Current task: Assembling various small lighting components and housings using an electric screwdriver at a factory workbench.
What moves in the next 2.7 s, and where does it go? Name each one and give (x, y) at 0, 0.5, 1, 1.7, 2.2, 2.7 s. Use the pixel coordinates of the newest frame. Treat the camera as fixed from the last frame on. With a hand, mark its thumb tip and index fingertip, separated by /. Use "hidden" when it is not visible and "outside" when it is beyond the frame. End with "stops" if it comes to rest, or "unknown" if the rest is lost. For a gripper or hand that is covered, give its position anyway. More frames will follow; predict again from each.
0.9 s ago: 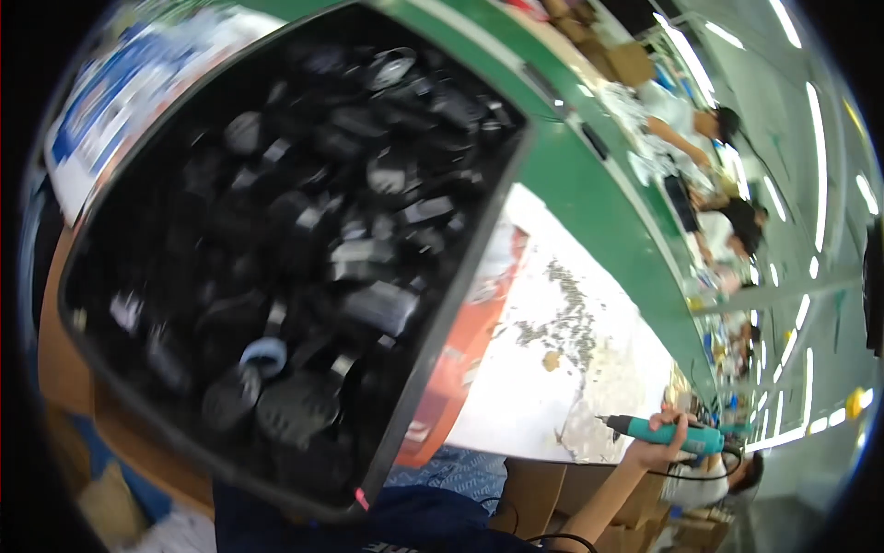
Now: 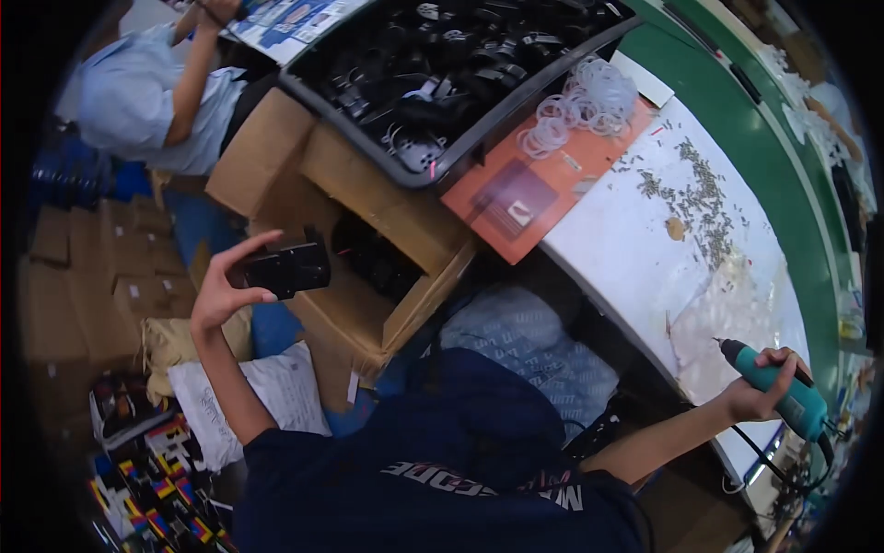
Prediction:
teal electric screwdriver: (776, 388) (763, 399) (762, 424) (770, 399) (771, 431) (767, 430)
black plastic housing with wire: (287, 268) (627, 283) (630, 242) (642, 271) stops
translucent white rubber ring: hidden hidden hidden hidden (603, 129) (679, 294)
left hand: (276, 302)/(274, 231) (619, 292)/(631, 230) (572, 249)/(622, 263) (612, 180)/(612, 139) (609, 136)/(608, 123) (681, 280)/(683, 278)
right hand: (794, 358)/(791, 355) (761, 353)/(772, 353) (766, 385)/(778, 380) (773, 363)/(782, 359) (774, 405)/(787, 392) (746, 394)/(765, 387)

